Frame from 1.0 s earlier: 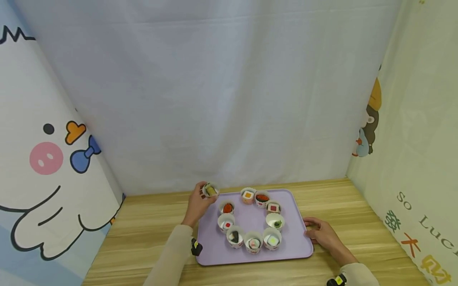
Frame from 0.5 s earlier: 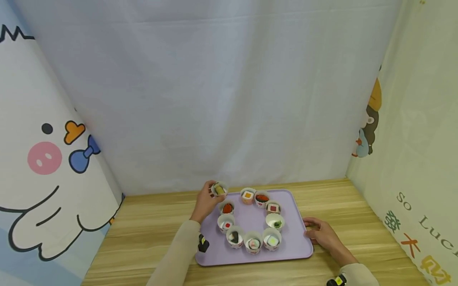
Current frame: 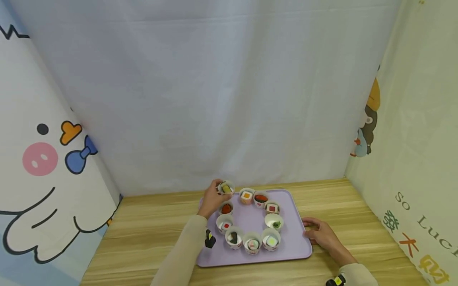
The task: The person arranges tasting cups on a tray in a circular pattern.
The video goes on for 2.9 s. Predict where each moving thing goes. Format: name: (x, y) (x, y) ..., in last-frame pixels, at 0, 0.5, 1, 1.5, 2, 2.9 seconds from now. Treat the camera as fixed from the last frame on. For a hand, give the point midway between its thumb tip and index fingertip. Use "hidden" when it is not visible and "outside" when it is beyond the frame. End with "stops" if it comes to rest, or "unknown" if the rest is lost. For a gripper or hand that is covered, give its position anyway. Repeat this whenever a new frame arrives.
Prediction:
paper cup with yellow food: (225, 189) (230, 190) (230, 193) (232, 196) stops
left hand: (225, 185) (228, 185) (229, 188) (230, 191) (231, 194) (222, 190)

